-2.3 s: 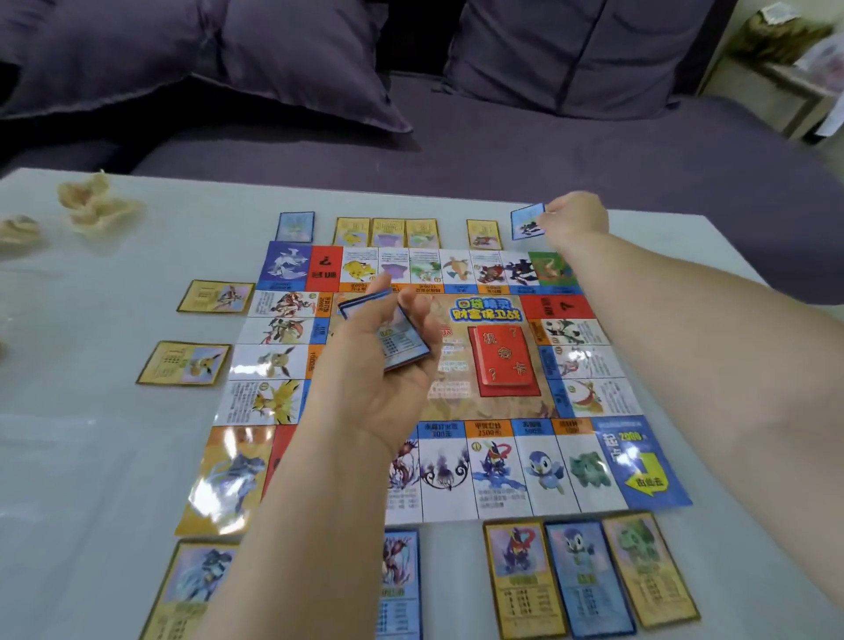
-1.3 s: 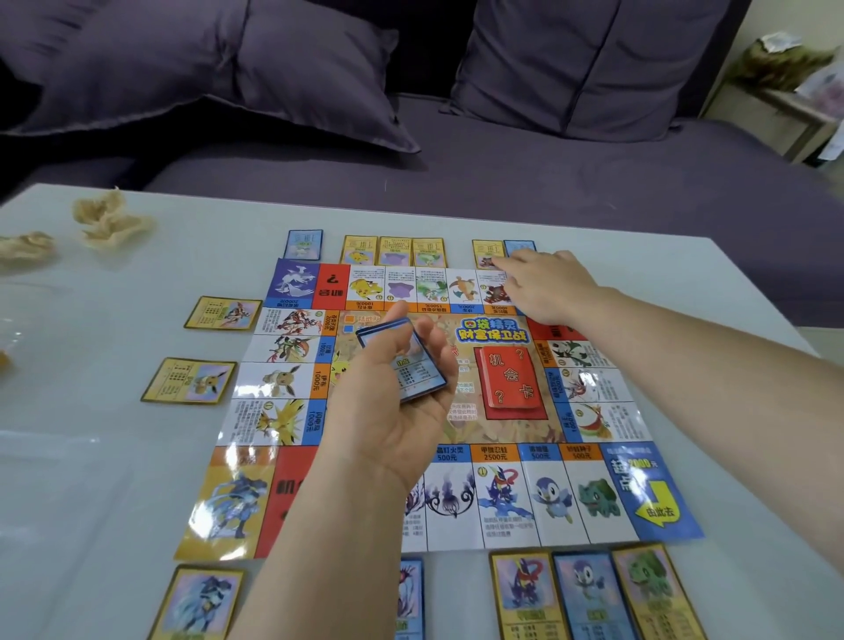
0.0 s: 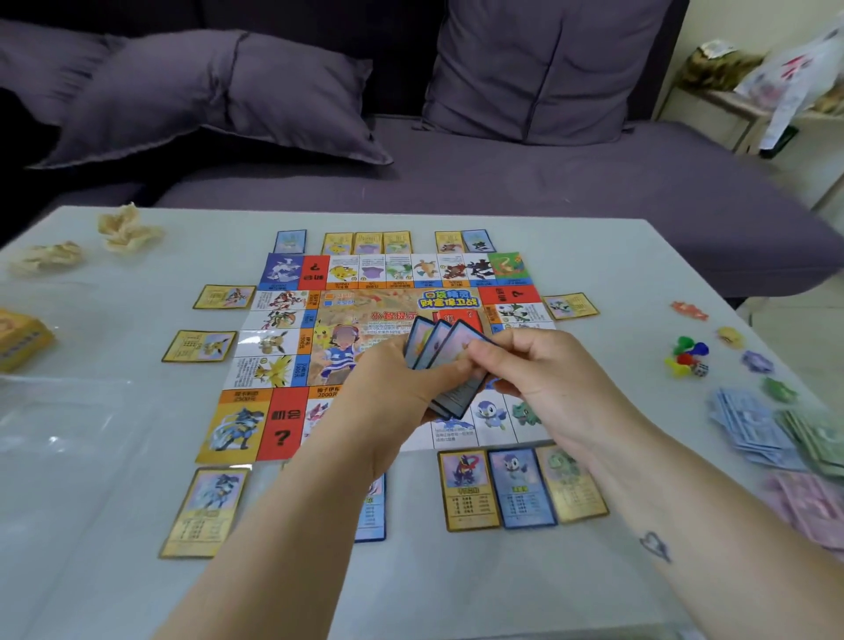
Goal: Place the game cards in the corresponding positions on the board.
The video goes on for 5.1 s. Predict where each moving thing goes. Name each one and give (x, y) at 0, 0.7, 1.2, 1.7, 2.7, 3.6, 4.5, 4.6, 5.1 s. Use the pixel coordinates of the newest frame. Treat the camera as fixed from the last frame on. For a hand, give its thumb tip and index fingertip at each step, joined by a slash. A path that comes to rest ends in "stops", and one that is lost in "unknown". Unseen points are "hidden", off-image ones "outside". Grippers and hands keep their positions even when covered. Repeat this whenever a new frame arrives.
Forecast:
stack of blue game cards: (435, 351) (415, 340) (309, 361) (263, 327) hidden hidden hidden hidden (366, 226)
blue card with yellow-orange dragon: (460, 369) (453, 366) (358, 395) (411, 299) (423, 227) (423, 239) (418, 241) (418, 241) hidden
left hand: (474, 362)/(460, 355) (448, 353)/(435, 344) (337, 365)/(335, 356) (281, 316)/(287, 309) (374, 240)/(396, 232) (369, 246)/(397, 236) (370, 249)/(393, 235) (370, 250)/(393, 234) (352, 228)/(375, 208)
right hand: (464, 342)/(457, 361) (463, 344)/(467, 337) (372, 371)/(373, 359) (417, 311)/(416, 284) (420, 226)/(421, 218) (425, 233)/(420, 228) (422, 236)/(414, 236) (419, 236)/(413, 235) (401, 231)/(390, 237)

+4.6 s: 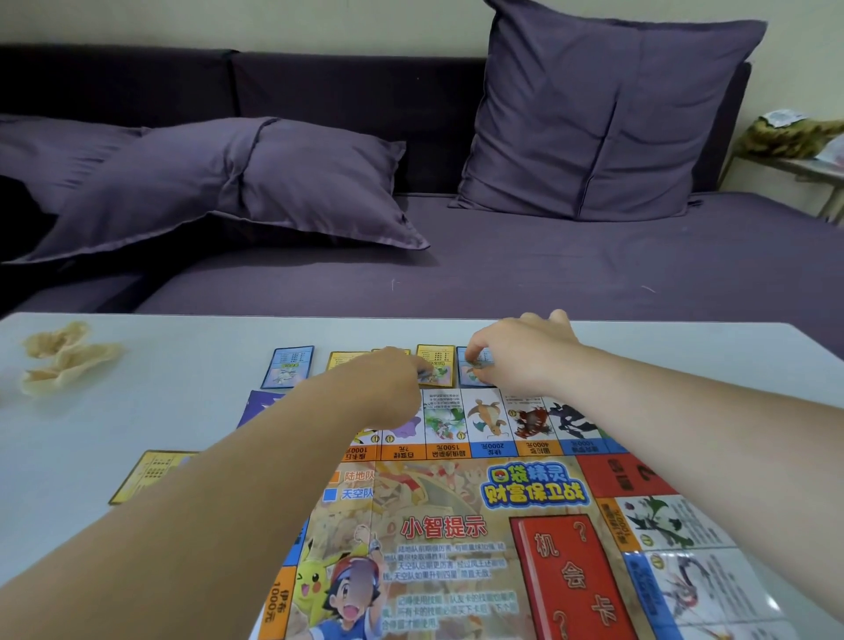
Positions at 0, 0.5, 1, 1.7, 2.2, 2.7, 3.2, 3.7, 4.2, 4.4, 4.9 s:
stack of blue game cards: hidden (397, 348) hidden hidden hidden (456, 283) hidden hidden outside outside outside
left hand: (402, 383)/(434, 354) (376, 353)/(411, 320) (363, 383)/(410, 356) (418, 380)/(461, 351) (471, 391)/(505, 364) (471, 288)/(491, 270) unknown
right hand: (474, 360)/(463, 356) (449, 358)/(431, 361) (448, 373)/(461, 393) (542, 377)/(516, 371) (561, 371)/(552, 372) (622, 307)/(584, 280) unknown

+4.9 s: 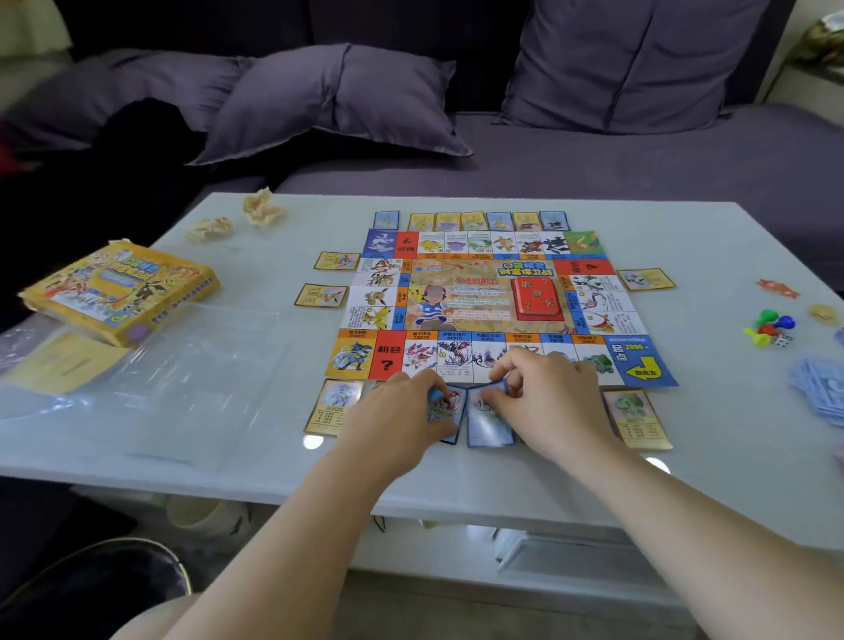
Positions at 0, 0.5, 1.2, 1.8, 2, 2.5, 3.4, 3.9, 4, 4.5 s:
stack of blue game cards: (435, 395) (431, 394) (439, 392) (386, 363) (405, 381) (417, 378) (442, 372) (512, 385) (511, 375) (537, 355)
blue card with red-gold phoenix: hidden hidden hidden hidden hidden hidden (441, 372) (520, 386) (528, 389) (566, 375)
left hand: (457, 417)/(445, 387) (456, 416)/(440, 389) (464, 416)/(443, 385) (402, 388)/(397, 352) (411, 407)/(411, 373) (413, 408)/(419, 376) (446, 356)/(466, 331) (545, 369)/(553, 349) (559, 374)/(563, 358) (578, 349)/(572, 346)
right hand: (478, 377)/(490, 371) (478, 411)/(461, 402) (485, 439)/(462, 424) (460, 453)/(452, 434) (451, 466)/(447, 448) (452, 450)/(434, 431) (574, 321)/(542, 313) (537, 358)/(544, 363) (533, 357)/(547, 369) (583, 334)/(573, 341)

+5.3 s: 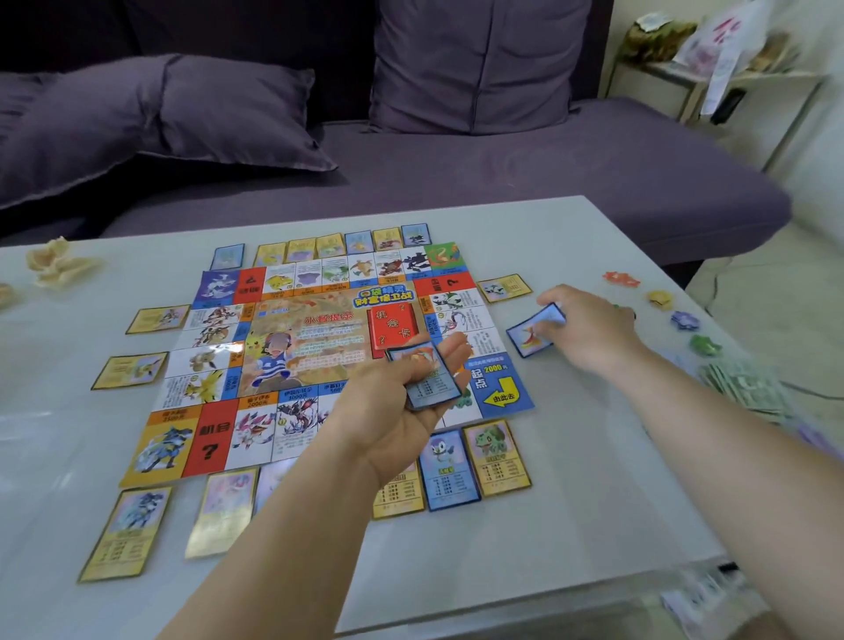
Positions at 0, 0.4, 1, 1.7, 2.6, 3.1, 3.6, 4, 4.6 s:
stack of blue game cards: (425, 376) (441, 378) (389, 371) (326, 320) hidden hidden hidden (372, 209) (334, 418)
blue card with orange fire dragon: (426, 376) (444, 378) (427, 387) (383, 343) (448, 229) stops
blue card with brown crested bird: hidden hidden hidden (326, 321) hidden hidden hidden (372, 209) (334, 418)
left hand: (432, 361)/(444, 335) (462, 356)/(470, 333) (446, 368)/(435, 359) (373, 313)/(352, 314) (380, 229)/(418, 216) (390, 241)/(429, 229) (393, 234)/(428, 223) (376, 192)/(405, 184) (269, 316)/(361, 328)
right hand: (537, 312)/(541, 292) (536, 319)/(546, 295) (421, 361)/(433, 372) (371, 330)/(371, 311) (444, 227)/(446, 220) (435, 228)/(438, 211) (431, 225)/(441, 200) (421, 164)/(413, 180) (360, 358)/(369, 395)

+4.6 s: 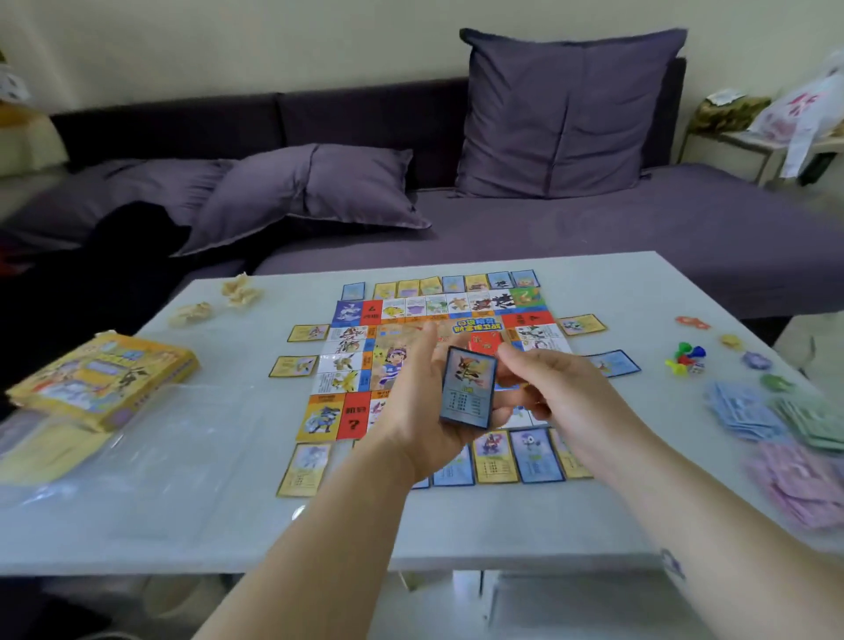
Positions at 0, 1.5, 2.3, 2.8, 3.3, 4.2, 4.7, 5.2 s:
stack of blue game cards: (468, 388) (365, 358) hidden hidden hidden hidden hidden (252, 336)
blue card with brown crested bird: (468, 388) (387, 375) (294, 333) (302, 349) stops
left hand: (436, 316)/(486, 331) (392, 370)/(386, 355) (282, 373)/(304, 358) (288, 384)/(303, 375) (287, 383)/(304, 370) (285, 381)/(307, 368) (283, 386)/(303, 374) (228, 308)/(274, 309)
right hand: (492, 345)/(490, 377) (387, 354)/(398, 343) (303, 324)/(297, 318) (306, 343)/(303, 336) (330, 345)/(317, 360) (318, 332)/(321, 339) (324, 325)/(318, 334) (314, 302)/(293, 306)

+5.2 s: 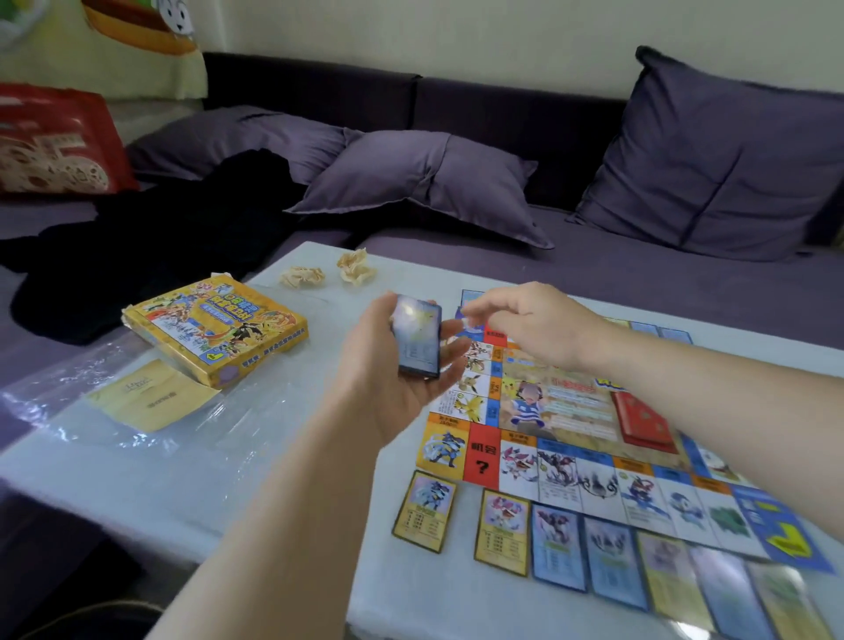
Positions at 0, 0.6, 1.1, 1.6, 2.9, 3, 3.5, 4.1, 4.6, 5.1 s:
stack of blue game cards: (418, 337) (510, 471) hidden hidden hidden hidden hidden hidden hidden hidden
blue card with yellow bird: (418, 337) (519, 466) (461, 361) (401, 385) hidden hidden (396, 398) (396, 398) (396, 398) hidden
blue card with pink-grey creature: hidden hidden (305, 349) (339, 413) (389, 384) (425, 396) (628, 415) outside (836, 437) (782, 449)
left hand: (401, 296)/(452, 311) (514, 420)/(553, 434) (304, 346)/(325, 322) (332, 442)/(334, 397) (367, 340)/(434, 363) (403, 346)/(471, 375) (619, 382)/(635, 407) (711, 419)/(717, 411) (814, 503)/(808, 468) outside/(831, 497)
right hand: (488, 314)/(456, 309) (511, 421)/(531, 438) (482, 360)/(481, 341) (414, 383)/(406, 362) (454, 328)/(440, 334) (464, 351)/(458, 368) (624, 379)/(628, 401) outside outside (798, 443)/(798, 426)

